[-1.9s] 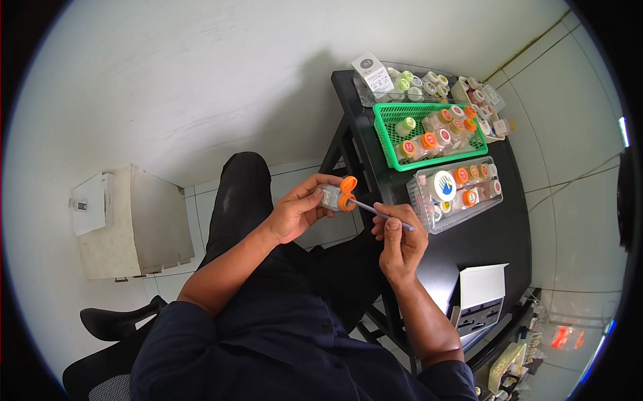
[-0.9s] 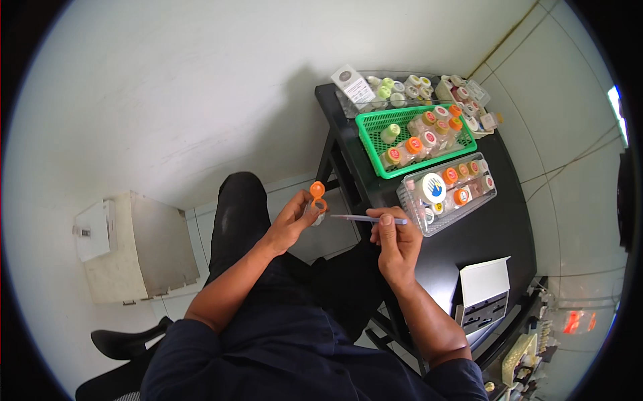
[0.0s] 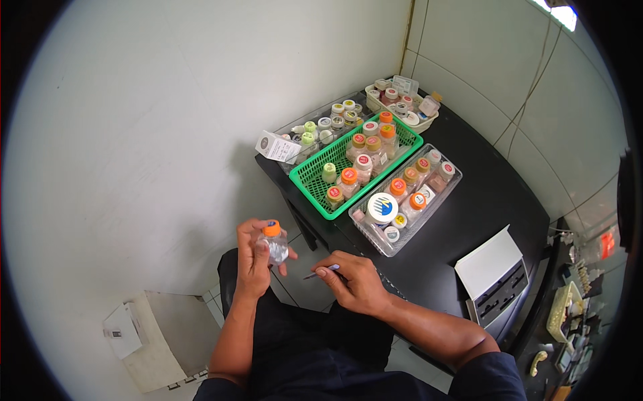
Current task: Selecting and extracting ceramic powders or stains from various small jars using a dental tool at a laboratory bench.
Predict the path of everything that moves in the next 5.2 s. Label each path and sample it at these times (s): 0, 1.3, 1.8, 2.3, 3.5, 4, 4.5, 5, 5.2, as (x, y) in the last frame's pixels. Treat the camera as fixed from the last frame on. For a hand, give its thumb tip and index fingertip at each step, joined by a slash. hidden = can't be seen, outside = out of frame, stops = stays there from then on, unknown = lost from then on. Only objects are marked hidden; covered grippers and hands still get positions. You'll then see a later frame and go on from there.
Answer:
lavender-handled dental tool: (321, 272) (315, 277) (317, 277) (322, 278) (330, 274) (334, 274) (336, 275) (340, 280) (338, 280)
clear jar with orange lid and blue sticker: (274, 243) (315, 179) stops
pink powder jar with orange lid and red sticker: (348, 182) (348, 182) (335, 164) (268, 228) (303, 267) (313, 269) (312, 267) (308, 262) (307, 263)
left hand: (262, 238)/(264, 221) (329, 176)/(320, 161) (328, 173)/(326, 150) (246, 220)/(267, 198) (320, 286)/(310, 250) (328, 279)/(320, 247) (325, 277)/(316, 253) (321, 274)/(310, 249) (321, 275)/(307, 251)
right hand: (318, 271)/(317, 270) (307, 282)/(312, 279) (308, 284)/(312, 280) (315, 280)/(317, 278) (325, 277)/(321, 271) (323, 276)/(318, 272) (327, 274)/(321, 270) (327, 277)/(318, 267) (325, 281)/(315, 271)

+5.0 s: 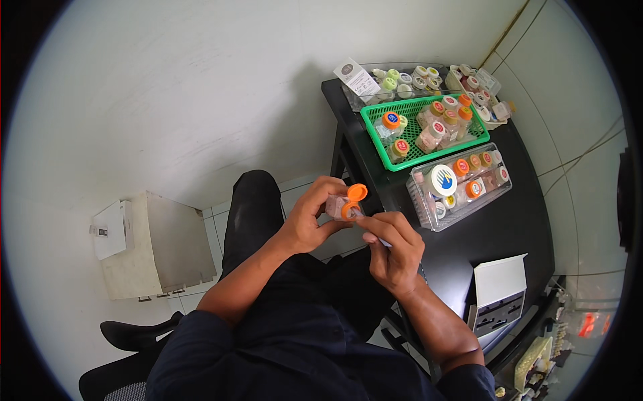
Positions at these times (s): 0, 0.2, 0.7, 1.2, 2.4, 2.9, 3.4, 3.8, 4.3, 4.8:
lavender-handled dental tool: (378, 238) (374, 237) (376, 231) (364, 240) (370, 239) (375, 231) (378, 232) (382, 232) (373, 234) (372, 233)
left hand: (351, 226)/(351, 195) (350, 227)/(347, 196) (350, 225)/(348, 194) (347, 221)/(339, 190) (343, 223)/(342, 194) (348, 224)/(351, 192) (347, 231)/(352, 191) (350, 230)/(353, 195) (355, 234)/(350, 201) (350, 238)/(355, 202)
right hand: (363, 229)/(362, 216) (359, 233)/(356, 219) (364, 229)/(361, 217) (358, 235)/(347, 219) (359, 232)/(352, 219) (366, 226)/(358, 217) (366, 229)/(360, 222) (366, 230)/(362, 222) (361, 228)/(357, 218) (362, 230)/(356, 220)

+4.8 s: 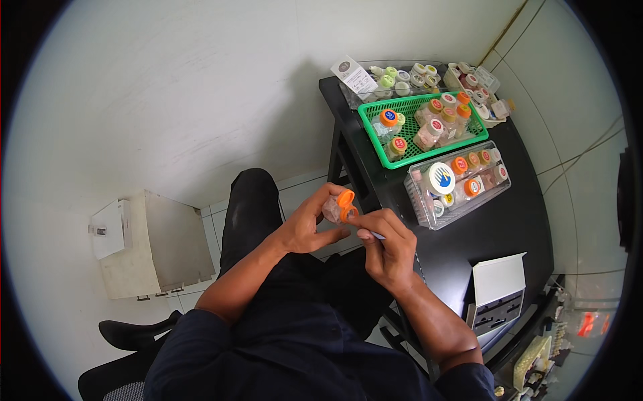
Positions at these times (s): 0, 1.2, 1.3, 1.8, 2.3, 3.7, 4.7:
left hand: (348, 237)/(352, 200) (351, 229)/(349, 199) (351, 227)/(344, 200) (345, 223)/(355, 192) (347, 228)/(353, 196) (349, 225)/(354, 191) (348, 220)/(352, 191)

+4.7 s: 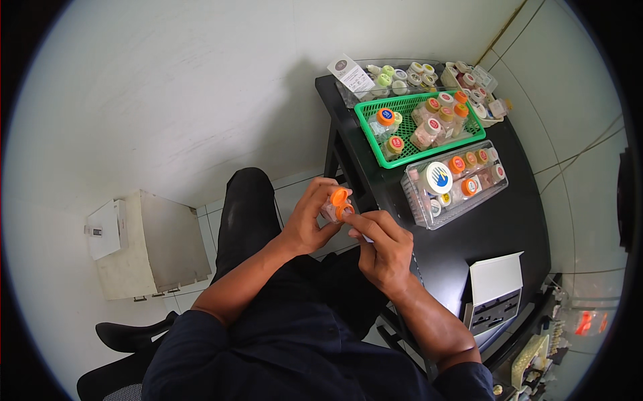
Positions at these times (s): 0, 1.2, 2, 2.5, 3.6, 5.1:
left hand: (345, 219)/(348, 190) (350, 226)/(340, 194) (352, 227)/(348, 195) (353, 228)/(344, 202) (356, 224)/(337, 198) (346, 216)/(340, 194)
right hand: (360, 230)/(347, 219) (352, 238)/(341, 225) stops

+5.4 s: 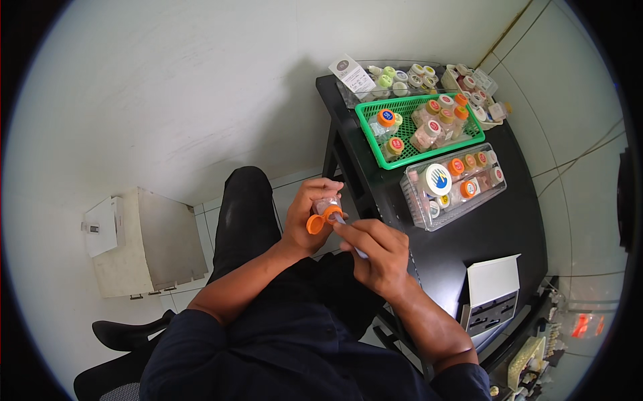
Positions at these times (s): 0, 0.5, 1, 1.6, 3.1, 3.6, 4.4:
lavender-handled dental tool: (355, 246) (354, 236) (361, 232) (364, 230) (360, 216) (347, 219) (340, 218)
pink powder jar with orange lid and red sticker: (328, 209) (334, 214) (337, 209) (335, 208) (302, 201) (377, 96) (405, 118)
left hand: (344, 216)/(335, 194) (353, 222)/(340, 198) (354, 226)/(345, 194) (347, 218)/(343, 193) (299, 179)/(311, 192) (384, 106)/(387, 82) (412, 134)/(416, 106)
right hand: (351, 243)/(340, 226) (352, 241)/(342, 225) (350, 232)/(347, 223) (354, 227)/(353, 217) (354, 215)/(348, 210) (339, 220)/(336, 214) (334, 221)/(333, 216)

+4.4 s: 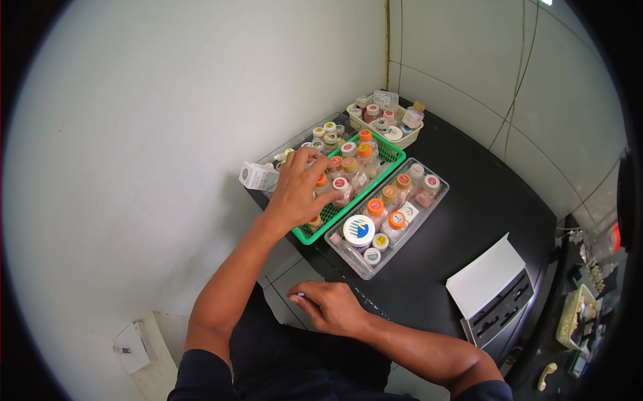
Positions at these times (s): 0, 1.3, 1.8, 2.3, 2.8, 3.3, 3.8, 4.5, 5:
lavender-handled dental tool: (299, 295) (315, 282) (319, 277) (317, 290) (316, 302) (310, 300) (315, 305) (318, 286) (319, 286)
pink powder jar with white lid and red sticker: (341, 191) (270, 294) (287, 306) (292, 293) (305, 297) (302, 299) (298, 296) (307, 297) (305, 293)
left hand: (337, 194)/(328, 168) (259, 269)/(284, 271) (275, 284)/(303, 281) (309, 304)/(295, 268) (322, 305)/(314, 282) (321, 303)/(312, 281) (312, 301)/(306, 281) (314, 309)/(305, 280) (314, 312)/(309, 276)
right hand: (293, 299)/(293, 295) (318, 282)/(311, 279) (326, 274)/(315, 273) (317, 288)/(312, 287) (311, 303)/(299, 300) (309, 300)/(299, 300) (306, 304)/(298, 301) (309, 287)/(310, 287) (312, 282)/(313, 284)

